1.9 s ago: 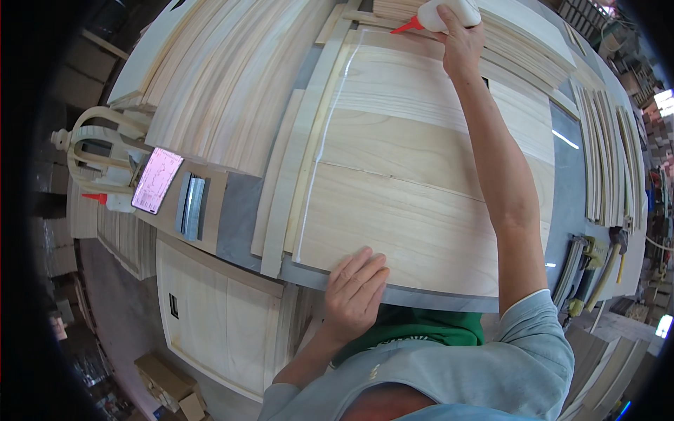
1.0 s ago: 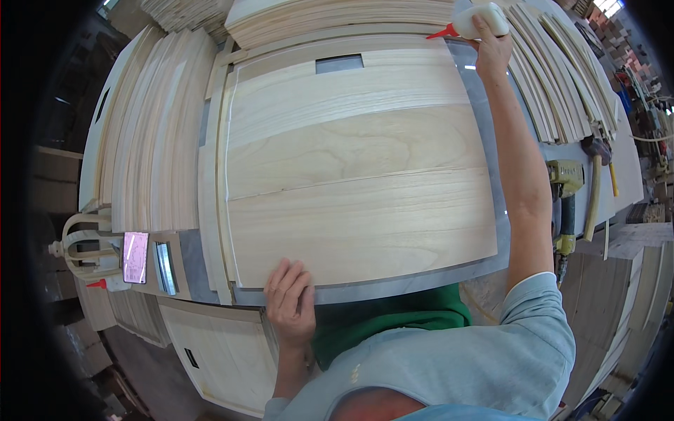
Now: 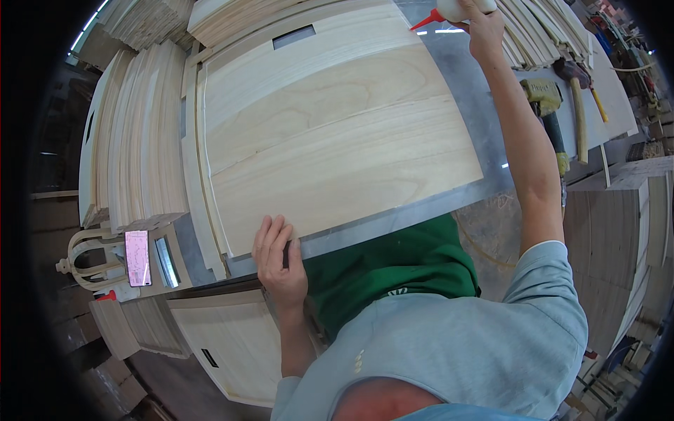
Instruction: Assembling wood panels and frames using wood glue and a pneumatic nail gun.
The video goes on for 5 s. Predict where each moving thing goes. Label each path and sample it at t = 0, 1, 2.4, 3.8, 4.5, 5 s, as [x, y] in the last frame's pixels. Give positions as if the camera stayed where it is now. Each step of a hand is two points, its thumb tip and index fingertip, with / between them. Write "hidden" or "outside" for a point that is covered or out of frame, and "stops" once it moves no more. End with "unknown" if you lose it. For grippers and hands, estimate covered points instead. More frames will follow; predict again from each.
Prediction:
white glue bottle with red nozzle: [461, 7] [515, 74] [254, 208] [544, 169] [492, 30] [491, 39]
left hand: [292, 241]/[289, 227] [289, 239]/[286, 223] [229, 198]/[216, 166] [218, 211]/[209, 180] [215, 258]/[206, 240] [183, 237]/[172, 226]
right hand: outside [524, 73]/[521, 64] [257, 212]/[263, 172] [550, 179]/[556, 154] [490, 36]/[494, 21] [476, 25]/[472, 15]

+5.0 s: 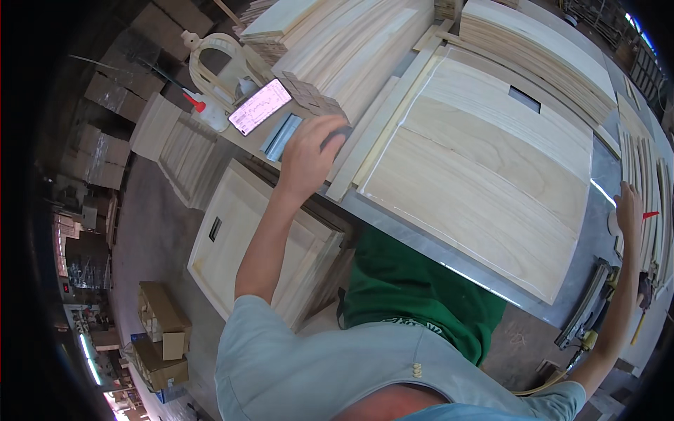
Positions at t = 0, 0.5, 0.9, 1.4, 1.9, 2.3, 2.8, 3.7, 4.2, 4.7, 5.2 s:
thick pale wood strip: hidden hidden hidden [347, 7] [350, 6] [499, 123] [519, 146] [412, 99] [409, 101] [403, 104] [404, 135]
thick pale wood strip: hidden hidden hidden hidden hidden [503, 131] [523, 153] [507, 156] stops
left hand: [340, 138]/[341, 121] [322, 50]/[314, 37] [318, 49]/[310, 37] [313, 43]/[306, 35] [306, 37]/[300, 34] [414, 127]/[423, 120] [462, 161]/[464, 149] [396, 139]/[391, 119] [395, 136]/[387, 116] [399, 134]/[391, 118] [279, 127]/[265, 116]
right hand: [620, 203]/[623, 194] [577, 292]/[578, 284] [569, 296]/[569, 288] [566, 296]/[568, 287] [566, 297]/[568, 289] [565, 292]/[566, 284] [564, 293]/[565, 288] [459, 93]/[464, 78] [432, 78]/[439, 70] [430, 79]/[437, 75] [435, 82]/[443, 70]

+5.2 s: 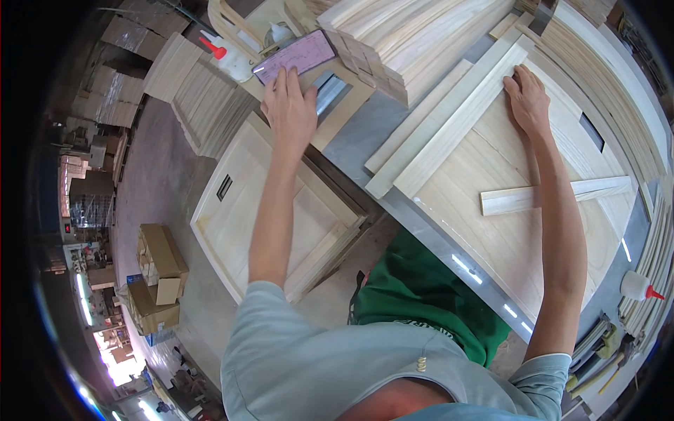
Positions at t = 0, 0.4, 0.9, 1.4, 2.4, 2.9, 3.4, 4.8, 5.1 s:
yellow pneumatic nail gun: [594, 345] [594, 345] [594, 345] [594, 345] [594, 345] [594, 345] [590, 341] [572, 63] [574, 67]
thick pale wood strip: [455, 124] [457, 123] [473, 101] [476, 99] [491, 74] [448, 120] [421, 87] [511, 49] [511, 48]
left hand: [315, 88]/[299, 72] [319, 79]/[296, 56] [464, 142]/[467, 118] [464, 127]/[463, 104] [489, 100]/[493, 81] [505, 66]/[508, 57] [498, 46]/[499, 40] [513, 76]/[515, 59] [515, 75]/[517, 59]
right hand: [504, 79]/[513, 67] [505, 79]/[514, 68] [500, 79]/[508, 76] [499, 78]/[509, 70] [494, 76]/[502, 71] [601, 168]/[607, 148] [587, 353]/[589, 357] [562, 40]/[561, 44] [563, 42]/[562, 45]

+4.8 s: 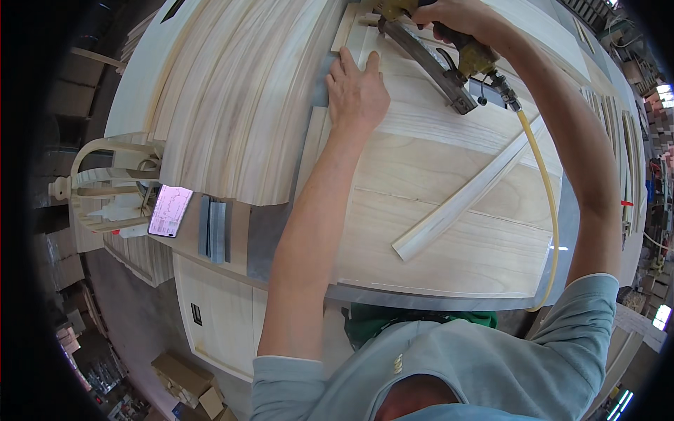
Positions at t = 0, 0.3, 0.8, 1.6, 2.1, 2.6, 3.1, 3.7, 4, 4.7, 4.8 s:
yellow pneumatic nail gun: [437, 37] [445, 45] [503, 258] [359, 387] [384, 389] [489, 355] [481, 350] [372, 384] [352, 364] [381, 365] [405, 375]
thick pale wood strip: [360, 47] [360, 45] [333, 207] [336, 180] [343, 172] [351, 105] [343, 115] [340, 181] [324, 183] [349, 155] [349, 155]
left hand: [375, 76]/[370, 55] [377, 75]/[372, 53] [365, 141]/[361, 116] [326, 255]/[327, 238] [326, 257]/[326, 239] [362, 174]/[361, 169] [356, 180]/[354, 171] [325, 262]/[328, 249] [328, 261]/[328, 249] [325, 269]/[328, 258] [325, 269]/[327, 259]
right hand: [414, 17]/[416, 19] [416, 18]/[417, 20] [554, 180]/[556, 174] [394, 301]/[408, 283] [436, 292]/[450, 275] [518, 280]/[526, 266] [511, 286]/[520, 274] [421, 301]/[432, 277] [387, 307]/[399, 287] [421, 285]/[436, 258] [459, 224]/[473, 203]

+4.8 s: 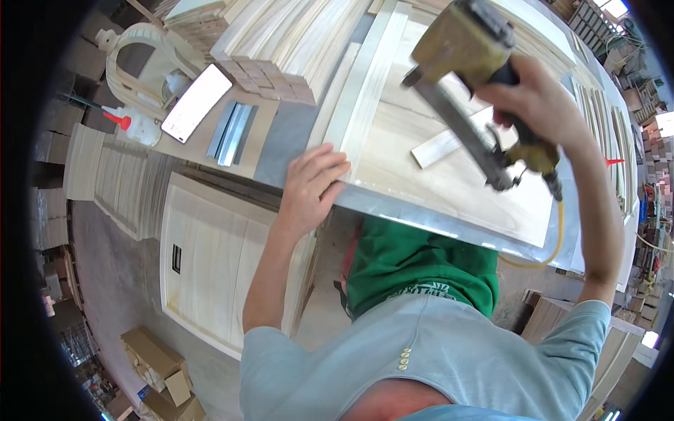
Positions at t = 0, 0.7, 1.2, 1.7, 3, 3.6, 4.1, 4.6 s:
yellow pneumatic nail gun: [476, 74] [445, 14] [447, 26] [446, 45] [410, 115] [593, 214] [567, 224] [565, 224]
left hand: [338, 185]/[344, 169] [339, 193]/[344, 175] [340, 190]/[345, 173] [341, 188]/[345, 170] [341, 184]/[342, 167] [318, 182]/[323, 167] [280, 166]/[286, 145] [321, 152]/[324, 129]
right hand: [478, 93]/[485, 92] [436, 2]/[443, 8] [441, 15]/[448, 21] [438, 42]/[448, 41] [427, 140]/[433, 125] [585, 232]/[589, 223] [557, 240]/[570, 229] [589, 194]/[592, 195]

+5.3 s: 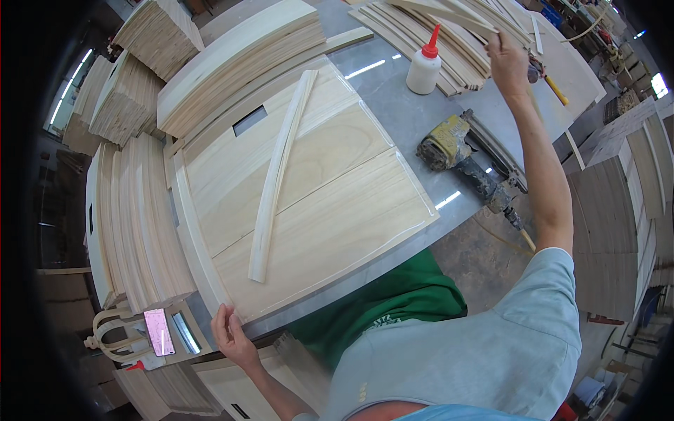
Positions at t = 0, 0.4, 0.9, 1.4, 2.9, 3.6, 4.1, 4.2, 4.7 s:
yellow pneumatic nail gun: [458, 154] [458, 154] [458, 154] [458, 154] [458, 154] [458, 154] [458, 154] [458, 154] [457, 103]
thin flat wood slat: [448, 15] [364, 3] [273, 198] [259, 191] [256, 94] [265, 93] [263, 93] [262, 94] [256, 100]
thin flat wood slat: [453, 7] outside [257, 183] [266, 187] stops
left hand: [230, 317]/[222, 304] [234, 299]/[226, 284] [247, 245]/[240, 227] [229, 225]/[224, 208] [233, 114]/[232, 110] [247, 105]/[245, 102] stops
right hand: [491, 35]/[491, 33] [483, 39]/[459, 45] [348, 136]/[343, 145] [352, 111]/[350, 110] [328, 59]/[328, 55] [328, 60]/[325, 60] [477, 160]/[482, 133] [467, 181]/[474, 149] [460, 122]/[465, 112]

